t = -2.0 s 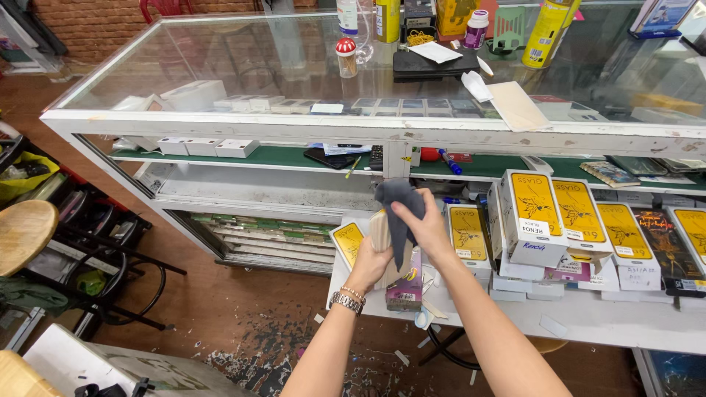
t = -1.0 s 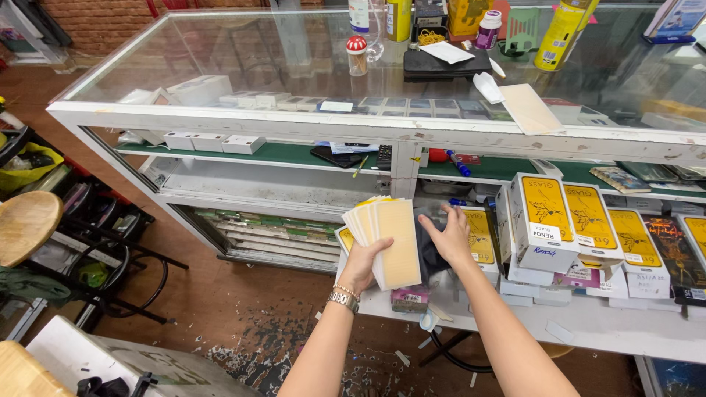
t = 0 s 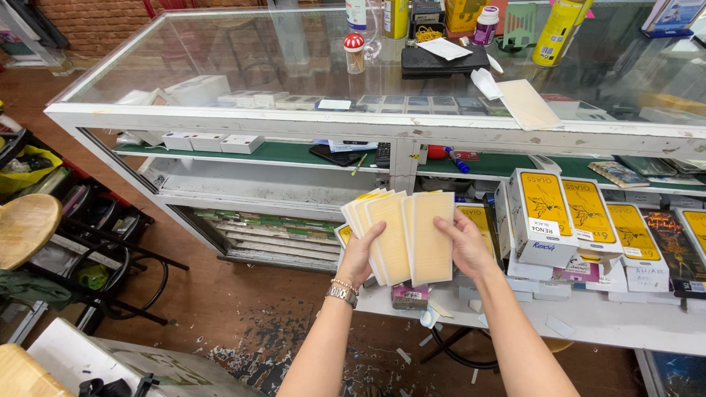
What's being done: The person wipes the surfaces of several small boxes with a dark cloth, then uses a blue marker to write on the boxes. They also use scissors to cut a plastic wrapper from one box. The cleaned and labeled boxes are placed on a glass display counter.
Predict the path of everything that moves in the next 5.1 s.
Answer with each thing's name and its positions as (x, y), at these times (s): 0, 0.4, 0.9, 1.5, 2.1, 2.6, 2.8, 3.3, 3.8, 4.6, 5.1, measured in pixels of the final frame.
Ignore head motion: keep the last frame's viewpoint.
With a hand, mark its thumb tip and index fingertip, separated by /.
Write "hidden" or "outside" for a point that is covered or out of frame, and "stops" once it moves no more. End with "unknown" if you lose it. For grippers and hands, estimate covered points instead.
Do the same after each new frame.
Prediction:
dark grey cloth: (421, 242) (421, 242) (409, 246) (430, 215) (447, 224) (450, 220) (410, 197) (437, 232) stops
stack of beige screen protectors: (397, 237) (383, 241) (359, 252) (386, 246) (390, 246) (391, 237) (383, 235) (384, 243) (386, 246) (395, 234) (410, 243)
left hand: (382, 225)/(382, 210) (385, 232)/(379, 217) (363, 249)/(356, 233) (395, 244)/(392, 233) (397, 246)/(395, 241) (397, 235)/(397, 224) (396, 231)/(398, 221) (379, 223)/(372, 209) (380, 220)/(407, 225) (397, 218)/(395, 211) (403, 250)/(396, 234)
right hand: (437, 220)/(433, 207) (418, 221)/(418, 211) (419, 245)/(429, 230) (424, 209)/(436, 204) (433, 211)/(440, 202) (438, 210)/(448, 200) (403, 215)/(415, 194) (395, 246)/(395, 230) (409, 210)/(408, 204) (408, 245)/(404, 228) (417, 248)/(418, 234)

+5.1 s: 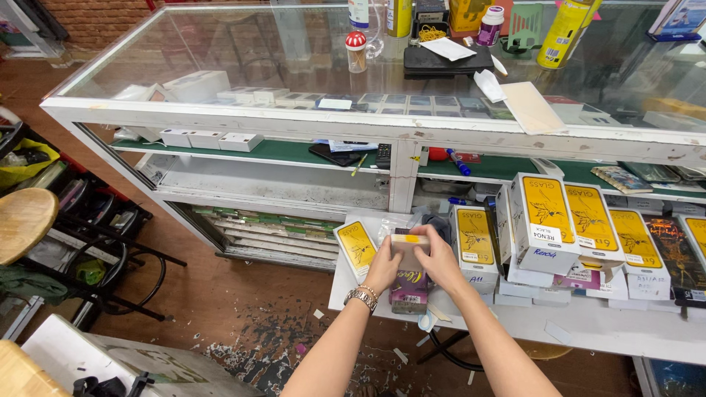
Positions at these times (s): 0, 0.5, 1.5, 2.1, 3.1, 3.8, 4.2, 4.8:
stack of beige screen protectors: (409, 245) (410, 244) (414, 237) (419, 223) (418, 223) (404, 217) (387, 240) (409, 237)
white and yellow box: (356, 247) (359, 247) (371, 227) (383, 238) (389, 229) (380, 227) (362, 249) (357, 250)
left hand: (403, 251)/(395, 235) (368, 245)/(347, 228) (359, 215)/(367, 228) (368, 218)/(354, 222) (373, 234)/(373, 219) (356, 233)/(357, 219) (339, 227)/(344, 249) (354, 247)/(347, 249)
right hand: (417, 249)/(417, 235) (418, 243)/(421, 229) (424, 240)/(426, 214) (408, 233)/(410, 233) (405, 233)/(406, 231) (394, 230)/(394, 223) (382, 254)/(378, 240) (414, 238)/(412, 230)

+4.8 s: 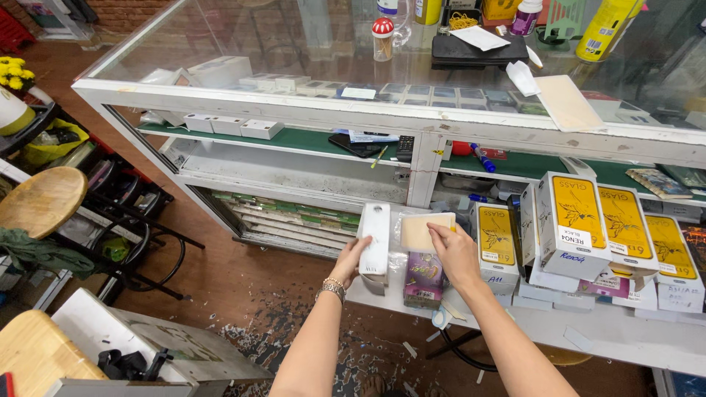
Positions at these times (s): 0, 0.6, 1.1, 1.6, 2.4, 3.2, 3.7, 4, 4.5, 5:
stack of beige screen protectors: (426, 232) (423, 218) (425, 222) (434, 216) (412, 230) hidden hidden hidden hidden hidden
white and yellow box: (374, 243) (353, 209) (360, 236) (364, 222) (363, 222) (392, 233) (400, 235) (400, 238) (432, 224) (436, 225)
left hand: (369, 239)/(362, 241) (360, 236)/(329, 206) (360, 264)/(344, 230) (373, 231)/(348, 220) (346, 211)/(372, 232) (365, 218)/(393, 234) (373, 220)/(387, 246) (380, 214)/(389, 239) (422, 226)/(426, 215) (436, 222)/(436, 196)
right hand: (432, 233)/(429, 225) (430, 219)/(428, 212) (433, 221)/(431, 216) (441, 213)/(441, 207) (432, 242)/(436, 221) (418, 244)/(424, 214) (413, 261)/(404, 209) (409, 265)/(407, 212) (414, 234)/(460, 203) (440, 233)/(453, 203)

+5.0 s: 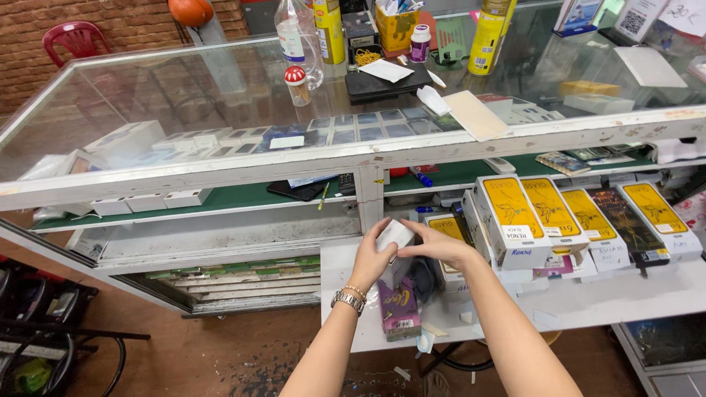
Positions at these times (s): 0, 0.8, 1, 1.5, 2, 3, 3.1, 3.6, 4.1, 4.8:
white and yellow box: (395, 247) (394, 255) (394, 253) (398, 251) (400, 264) (397, 261) (393, 255) (395, 256) (393, 263) (392, 265)
blue marker: (421, 176) (415, 184) (414, 202) (416, 205) (394, 209) (389, 207) (413, 187) (419, 209) (411, 225) (406, 232)
small blue marker cap: hidden (397, 181) (384, 211) (383, 208) (382, 236) (378, 236) (375, 241) (364, 251) stops
left hand: (394, 245)/(387, 218) (378, 235)/(377, 233) (381, 233)/(363, 220) (395, 233)/(366, 215) (388, 236)/(384, 229) (387, 234)/(381, 237) (384, 236)/(381, 233) (390, 249)/(376, 242) (394, 258)/(377, 249) (395, 258)/(380, 248)
right hand: (401, 254)/(404, 221) (420, 194)/(433, 193) (428, 197)/(445, 196) (437, 199)/(435, 202) (378, 216)/(390, 227) (381, 208)/(383, 211) (406, 183)/(400, 188) (405, 209)/(400, 209) (388, 239)/(390, 236) (387, 245)/(393, 244)

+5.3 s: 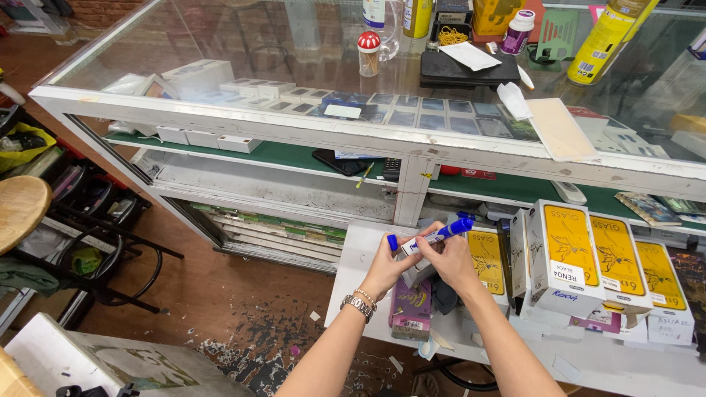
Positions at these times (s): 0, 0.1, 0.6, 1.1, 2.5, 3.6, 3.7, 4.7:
blue marker: (445, 233) (441, 234) (443, 231) (445, 229) (450, 229) (487, 216) (476, 221) (494, 227)
left hand: (421, 258)/(410, 241) (421, 256)/(409, 240) (421, 257)/(409, 241) (420, 257)/(409, 241) (420, 258)/(409, 241) (419, 258)/(408, 242) (419, 258)/(408, 242) (420, 270)/(410, 255)
right hand: (417, 240)/(423, 240) (419, 239)/(424, 239) (419, 239)/(424, 239) (421, 237)/(425, 237) (425, 235)/(429, 235) (456, 213)/(456, 213) (450, 219)/(450, 217) (465, 223)/(466, 231)

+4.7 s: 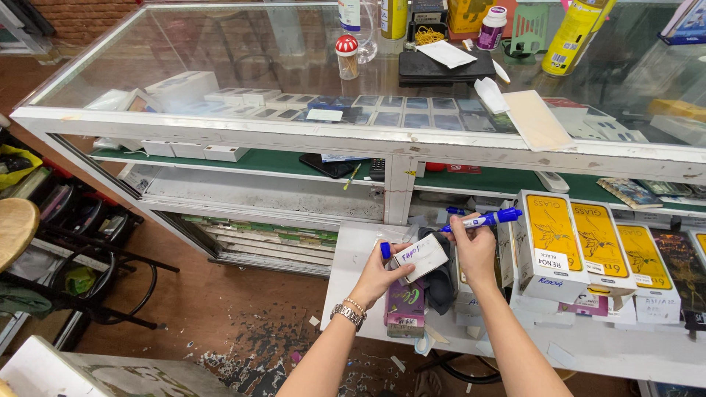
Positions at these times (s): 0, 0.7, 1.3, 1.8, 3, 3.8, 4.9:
blue marker: (482, 221) (468, 241) (471, 242) (475, 245) (476, 241) (460, 230) (440, 216)
small blue marker cap: (385, 250) (386, 245) (399, 240) (411, 246) (412, 246) (412, 240) (410, 232)
left hand: (413, 267)/(402, 253) (412, 264)/(400, 250) (430, 271)/(408, 238) (434, 272)/(421, 241) (434, 271)/(423, 238) (435, 265)/(421, 234) (431, 260)/(411, 221)
right hand: (454, 219)/(455, 226) (440, 239)/(445, 237) (444, 236)/(448, 235) (450, 237)/(455, 238) (451, 235)/(457, 237) (434, 231)/(438, 231) (417, 225)/(420, 218)

